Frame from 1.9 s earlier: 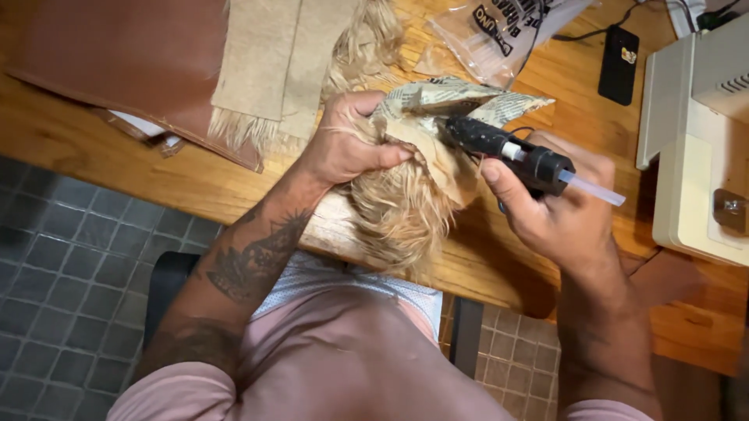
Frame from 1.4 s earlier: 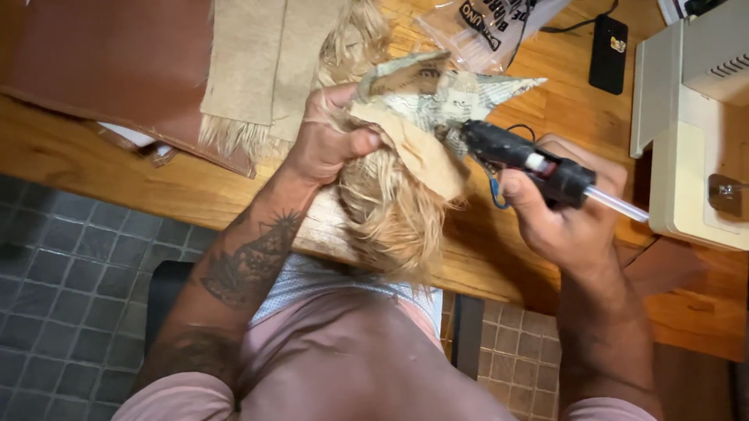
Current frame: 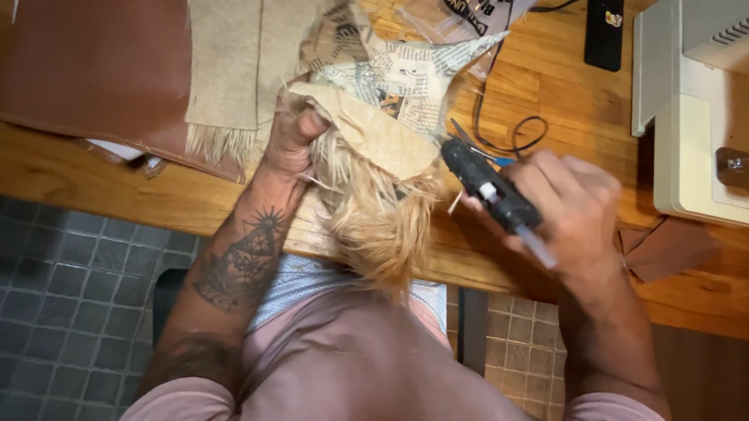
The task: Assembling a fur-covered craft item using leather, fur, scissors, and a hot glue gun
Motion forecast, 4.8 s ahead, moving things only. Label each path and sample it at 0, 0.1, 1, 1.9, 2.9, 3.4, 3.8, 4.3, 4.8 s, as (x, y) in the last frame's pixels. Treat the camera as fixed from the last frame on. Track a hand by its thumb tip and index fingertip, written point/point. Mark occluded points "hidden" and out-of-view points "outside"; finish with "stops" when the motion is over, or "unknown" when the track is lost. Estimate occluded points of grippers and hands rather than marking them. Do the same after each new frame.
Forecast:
fur-covered newspaper mask: (374, 143) (372, 142) (383, 151) (381, 150) (402, 160) (405, 149) (401, 148) stops
black hot glue gun: (489, 189) (499, 189) hidden (574, 157) stops
left hand: (327, 119)/(341, 88) (320, 117)/(336, 85) (351, 114)/(361, 95) (327, 89)/(343, 73) (375, 118)/(371, 86) (354, 99)/(351, 70) stops
right hand: (477, 189)/(514, 191) (497, 186)/(530, 182) (430, 189)/(491, 143) (436, 86)/(461, 89) (430, 128)/(446, 62) (494, 47)/(498, 54) (559, 33)/(570, 7) (448, 69)/(458, 71) (464, 70)/(475, 63)

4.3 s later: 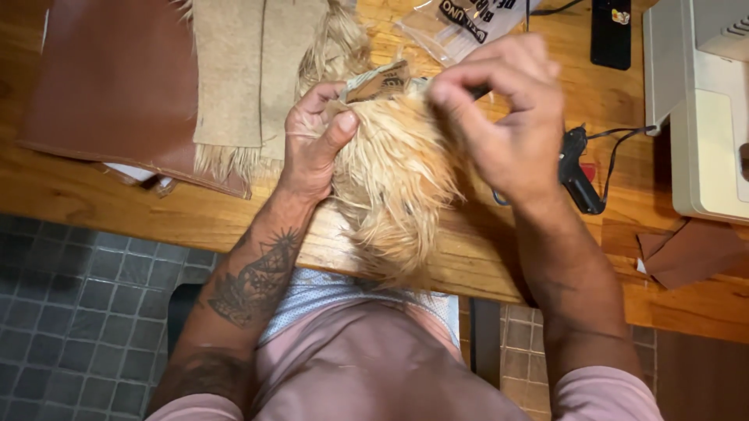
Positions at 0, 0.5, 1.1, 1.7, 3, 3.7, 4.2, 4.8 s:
fur-covered newspaper mask: (394, 166) (396, 162) (387, 149) (385, 142) (392, 163) (396, 161) (385, 159) (391, 156)
left hand: (351, 118)/(348, 90) (351, 117)/(346, 90) (336, 103)/(333, 88) (339, 111)/(332, 89) (391, 114)/(378, 84) (359, 118)/(356, 84) (331, 114)/(333, 65) (342, 119)/(336, 84)
right hand: (436, 84)/(447, 85) (453, 84)/(463, 76) (425, 134)/(435, 119) (418, 119)/(422, 108) (408, 107)/(416, 93) (448, 133)/(462, 41) (413, 116)/(442, 18) (422, 98)/(430, 88)

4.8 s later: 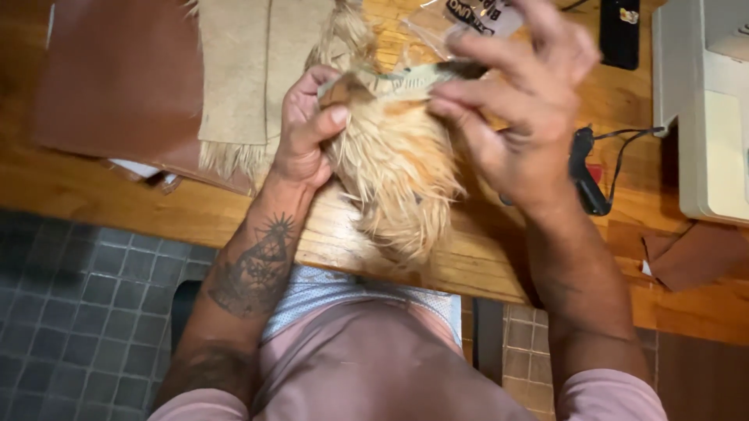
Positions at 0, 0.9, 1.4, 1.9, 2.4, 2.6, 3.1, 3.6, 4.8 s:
fur-covered newspaper mask: (394, 154) (395, 143) (392, 138) (390, 140) (390, 132) (403, 133) (374, 144) (378, 135) (390, 162)
black hot glue gun: (586, 171) (586, 171) (586, 171) (586, 171) (586, 171) (586, 171) (586, 171) (586, 171) (571, 158)
left hand: (345, 117)/(340, 82) (339, 99)/(337, 54) (324, 90)/(328, 52) (333, 98)/(332, 60) (325, 106)/(321, 66) (344, 122)/(332, 88) (323, 156)/(325, 93) (353, 174)/(332, 96) (360, 165)/(359, 121)
right hand: (427, 96)/(435, 86) (479, 42)/(485, 48) (457, 77)/(464, 81) (428, 81)/(453, 66) (426, 95)/(462, 71) (422, 101)/(447, 70) (403, 133)/(408, 129) (386, 188)/(375, 160) (559, 184)/(593, 160)

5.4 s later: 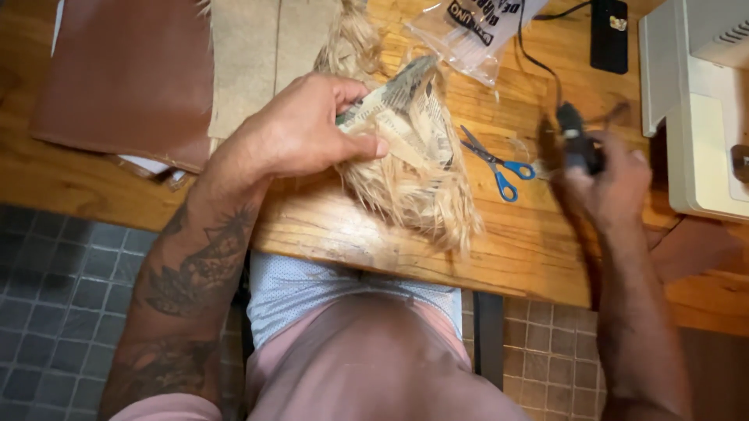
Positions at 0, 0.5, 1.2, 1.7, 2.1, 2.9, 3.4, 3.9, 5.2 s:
fur-covered newspaper mask: (410, 154) (416, 150) (405, 155) (405, 153) (404, 152) (403, 150) (401, 151) (405, 150) (390, 151)
black hot glue gun: (578, 143) (572, 158) (456, 153) (472, 155) (480, 163) (489, 177) (478, 179) (560, 141) (561, 147)
left hand: (387, 153)/(370, 92) (393, 153)/(386, 102) (395, 156)/(382, 88) (391, 149)/(374, 85) (390, 147)/(371, 80) (385, 144)/(376, 93) (383, 144)/(380, 102) (375, 150)/(365, 85) (364, 115)/(354, 126)
right hand: (572, 156)/(583, 134) (572, 182)/(542, 149) (446, 172)/(472, 176) (463, 171)/(492, 184) (468, 178)/(497, 191) (475, 194)/(501, 201) (468, 192)/(495, 194) (572, 170)/(586, 138) (393, 105)/(422, 41)

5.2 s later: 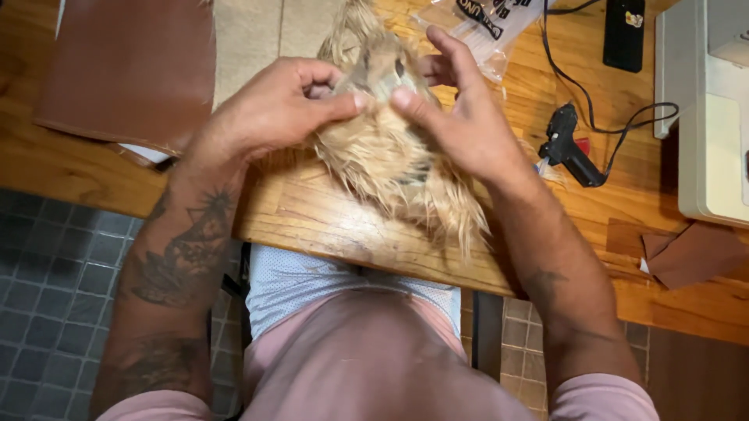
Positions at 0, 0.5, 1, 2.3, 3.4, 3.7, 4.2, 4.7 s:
fur-covered newspaper mask: (392, 143) (385, 142) (374, 137) (373, 125) (393, 156) (392, 152) (398, 161) (391, 157)
left hand: (366, 104)/(356, 116) (360, 108)/(359, 108) (358, 103)/(348, 113) (376, 87)/(360, 108) (412, 71)/(402, 83) (409, 70)/(401, 84) (416, 74)/(402, 86) (419, 57)/(410, 63)
right hand: (395, 94)/(428, 29) (415, 86)/(441, 32) (400, 126)/(417, 110) (391, 120)/(386, 92) (432, 90)/(435, 94) (425, 161)/(409, 104) (482, 54)/(484, 58) (388, 146)/(379, 122)

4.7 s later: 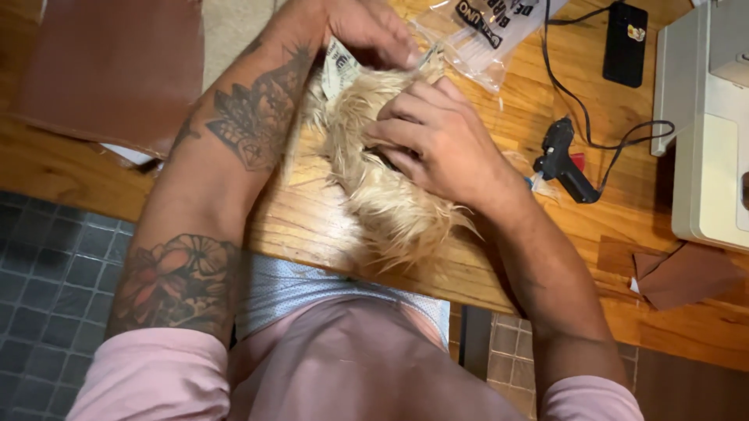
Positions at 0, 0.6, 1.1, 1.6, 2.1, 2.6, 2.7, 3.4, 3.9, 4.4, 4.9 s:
fur-covered newspaper mask: (380, 164) (388, 160) (389, 156) (392, 153) (393, 162) (395, 162) (396, 163) (395, 150) (394, 130) (381, 125) (363, 114)
left hand: (414, 62)/(404, 67) (368, 132)/(369, 123) (370, 133)/(367, 128) (375, 145)/(365, 151) (389, 150)/(385, 141) (400, 148)/(390, 132) (406, 139)/(390, 140) (383, 270)/(389, 167) (385, 247)/(391, 230) (374, 216)/(367, 209) (349, 190)/(350, 186)
right hand: (376, 154)/(367, 130) (373, 118)/(383, 117) (387, 108)/(388, 114) (401, 114)/(391, 103) (402, 154)/(406, 136) (414, 121)/(411, 121) (417, 114)/(412, 112) (417, 201)/(407, 152) (402, 242)/(391, 217) (422, 203)/(441, 178) (369, 165)/(403, 155)

